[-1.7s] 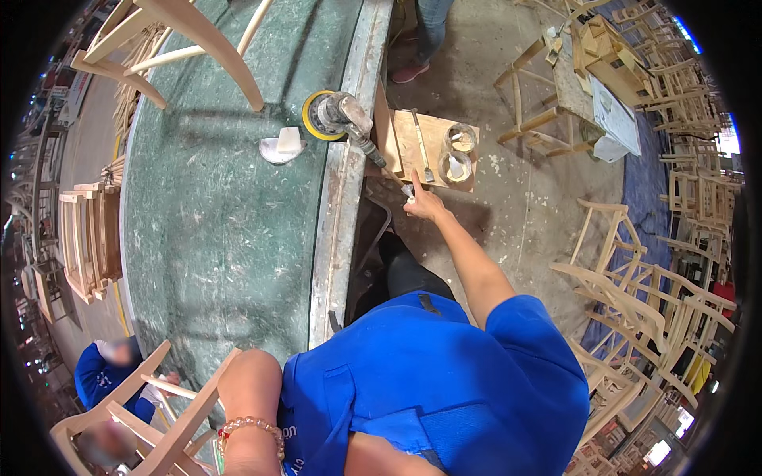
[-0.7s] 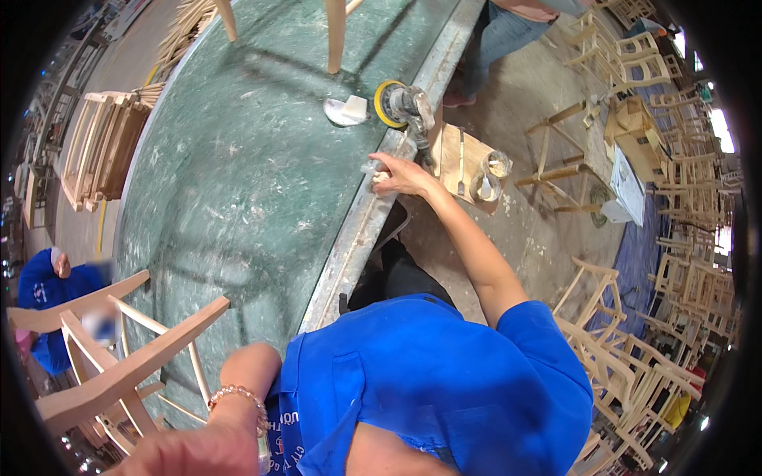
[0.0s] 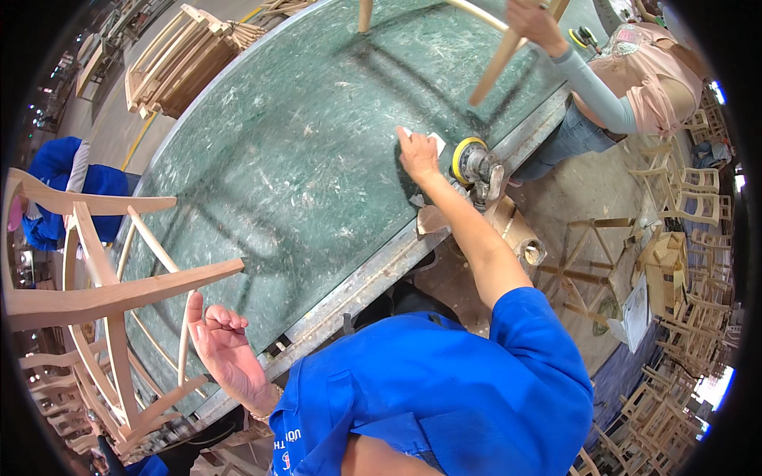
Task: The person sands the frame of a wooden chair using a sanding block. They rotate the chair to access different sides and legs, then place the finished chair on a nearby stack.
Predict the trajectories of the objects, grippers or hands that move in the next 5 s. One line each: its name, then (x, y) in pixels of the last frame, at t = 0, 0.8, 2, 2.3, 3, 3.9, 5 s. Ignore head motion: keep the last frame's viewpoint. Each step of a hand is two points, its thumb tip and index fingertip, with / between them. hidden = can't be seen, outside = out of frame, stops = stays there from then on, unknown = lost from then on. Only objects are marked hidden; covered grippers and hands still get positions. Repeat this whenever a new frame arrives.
wooden chair frame: (105, 297) (105, 297) (102, 392) (99, 397) (94, 275) (93, 216) (122, 154)
small plastic bag of beige putty: (430, 219) (430, 219) (430, 219) (430, 219) hidden hidden (381, 214)
half-moon folded sandpaper: (406, 133) (353, 220) stops
small white sanding block: (437, 144) (406, 148) (402, 162) stops
left hand: (201, 328)/(197, 294) (232, 299)/(228, 280) (151, 406)/(145, 414) (160, 409)/(154, 408) (81, 357)/(85, 353) (45, 283)/(55, 279) (42, 274)/(50, 275)
right hand: (400, 155)/(396, 129) (408, 160)/(417, 112) (150, 294)/(132, 262) (158, 284)/(151, 264) (121, 142)/(162, 95) (188, 109)/(225, 76) (378, 203)/(397, 194)

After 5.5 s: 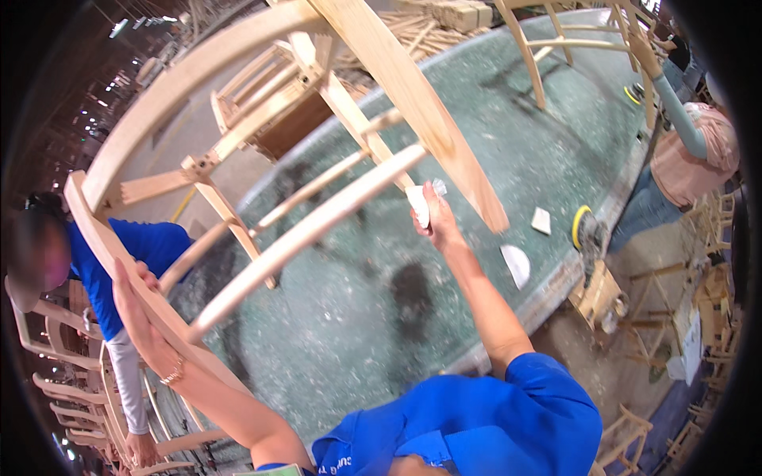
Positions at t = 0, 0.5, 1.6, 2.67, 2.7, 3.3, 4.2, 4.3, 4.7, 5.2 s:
wooden chair frame: (268, 149) (263, 140) (272, 143) (274, 140) (274, 140) (274, 140) (268, 133) (263, 133) (252, 140) (238, 165)
small plastic bag of beige putty: (420, 205) (337, 87) (337, 49) (338, 44) (337, 45) (319, 57) (320, 60) (319, 60) (331, 66) (373, 168)
left hand: (117, 258)/(132, 264) (117, 275)/(131, 277) (114, 281)/(126, 275) (113, 280)/(126, 273) (113, 280)/(126, 272) (113, 277)/(125, 271) (120, 255)/(132, 257) (116, 257)/(129, 261) (120, 254)/(132, 259) (122, 246)/(139, 252)
right hand: (428, 181)/(416, 197) (355, 75)/(335, 70) (354, 34)/(339, 36) (354, 32)/(335, 33) (353, 32)/(335, 32) (335, 48)/(334, 45) (327, 69)/(338, 17) (326, 76)/(337, 21) (344, 78)/(352, 24) (369, 177)/(383, 140)

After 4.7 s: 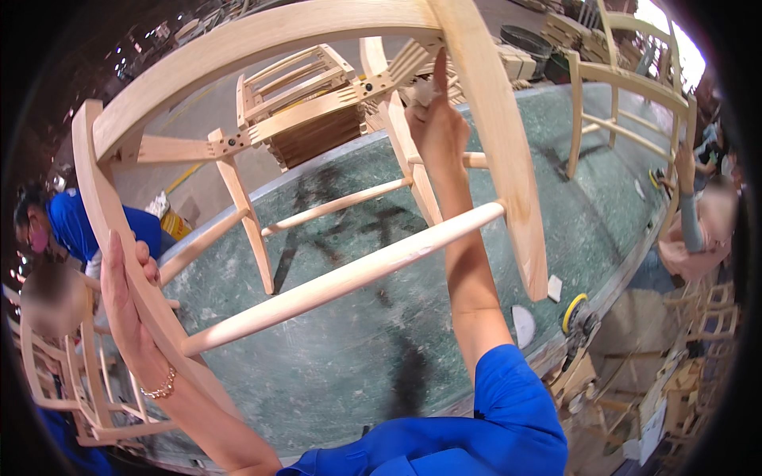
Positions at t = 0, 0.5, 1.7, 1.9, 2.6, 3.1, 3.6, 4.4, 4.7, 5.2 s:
wooden chair frame: (304, 143) (287, 171) (341, 197) (344, 191) (346, 156) (270, 247) (247, 266) (285, 191) (324, 155) (324, 146)
small plastic bag of beige putty: (421, 93) (416, 209) (410, 379) stops
small white sanding block: (554, 288) (554, 288) (554, 288) (557, 282) (622, 316) (632, 309) (507, 74) (508, 60) (488, 60) (507, 30)
left hand: (114, 232)/(127, 241) (119, 226)/(137, 236) (120, 272)/(128, 253) (118, 270)/(128, 258) (131, 239)/(151, 251) (140, 284)/(160, 273) (141, 302)/(162, 288) (127, 259)/(146, 256) (132, 244)/(148, 249) (127, 251)/(140, 248)
right hand: (415, 105)/(450, 53) (404, 214)/(428, 179) (555, 280)/(572, 279) (555, 279)/(560, 283) (622, 273)/(609, 264) (636, 248)/(646, 216) (501, 57)/(523, 44) (497, 52)/(515, 52) (477, 51)/(497, 37) (506, 28)/(508, 18)

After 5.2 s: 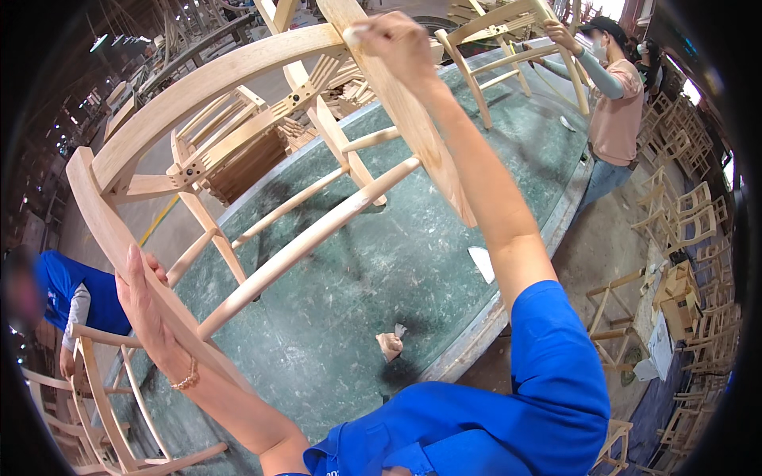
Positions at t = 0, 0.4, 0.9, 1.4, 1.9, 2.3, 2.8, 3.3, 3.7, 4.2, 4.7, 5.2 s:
wooden chair frame: (256, 149) (253, 155) (262, 165) (259, 177) (250, 182) (237, 195) (245, 199) (248, 160) (235, 166) (234, 169) (248, 164) (237, 169)
half-moon folded sandpaper: (482, 263) (482, 263) (482, 263) (482, 263) (482, 263) (472, 250) (440, 364) (411, 199) (278, 225) (331, 169) (341, 162) (231, 250)
small white sanding block: (354, 36) (356, 40) (466, 229) (492, 324) (484, 327) stops
left hand: (130, 246)/(137, 251) (131, 248)/(139, 254) (127, 238)/(133, 248) (104, 255)/(109, 222) (106, 237)/(114, 241) (113, 238)/(121, 245) (121, 227)/(130, 237) (122, 234)/(130, 243) (121, 231)/(130, 240) (121, 212)/(131, 218) (126, 203)/(134, 213) (118, 217)/(126, 227)
right hand: (356, 34)/(357, 26) (366, 36)/(360, 34) (472, 229)/(472, 226) (497, 324)/(498, 321) (494, 313)/(500, 306) (472, 261)/(483, 237) (445, 366)/(432, 356) (404, 212)/(410, 162) (282, 242)/(266, 213) (318, 179)/(309, 152) (328, 165)/(336, 133) (246, 250)/(229, 218)

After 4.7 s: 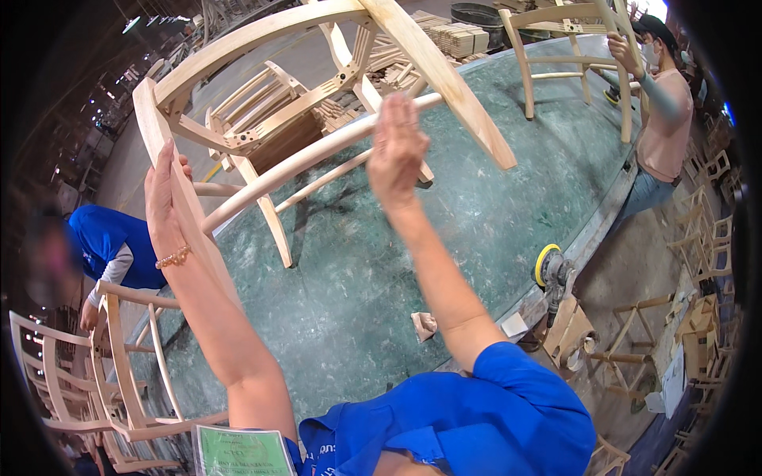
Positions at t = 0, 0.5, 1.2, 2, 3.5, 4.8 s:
wooden chair frame: (298, 119) (286, 124) (268, 133) (414, 150) (421, 122) (418, 156)
half-moon folded sandpaper: (391, 119) (271, 189) (397, 160) hidden hidden (601, 222)
left hand: (171, 140)/(177, 154) (160, 154)/(167, 166) (176, 172)/(182, 181) (266, 337)/(246, 301) (414, 332)/(390, 295) (256, 208)/(268, 206)
right hand: (378, 122)/(388, 92) (286, 192)/(275, 156) (398, 164)/(393, 139) (401, 416)/(401, 369) (393, 382)/(443, 315) (608, 219)/(598, 209)

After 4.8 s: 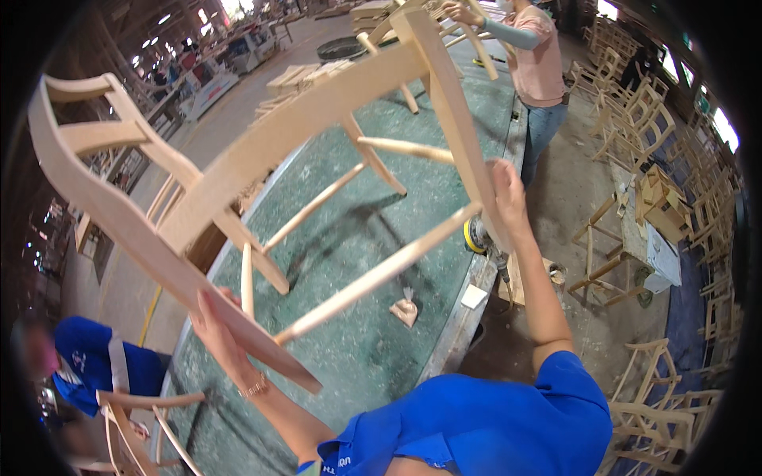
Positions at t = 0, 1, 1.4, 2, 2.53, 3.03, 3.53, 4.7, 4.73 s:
wooden chair frame: (304, 196) (253, 181) (273, 166) (264, 141) (272, 170) (282, 159) (273, 165) (321, 169) (321, 170)
half-moon folded sandpaper: (491, 173) (355, 181) (373, 152) (322, 200) (327, 219) (308, 339) (505, 187) (512, 268) (513, 276)
left hand: (198, 291)/(208, 287) (173, 206)/(191, 212) (163, 202)/(179, 212) (164, 198)/(180, 207) (168, 211)/(184, 218) (184, 231)/(200, 237) (212, 251)/(217, 251) (387, 220)/(369, 223) (388, 215)/(369, 220)
right hand: (497, 167)/(488, 164) (344, 187)/(342, 162) (347, 148)/(344, 130) (281, 213)/(269, 198) (286, 236)/(279, 222) (322, 343)/(309, 334) (494, 179)/(512, 160) (519, 248)/(506, 248) (516, 258)/(505, 257)

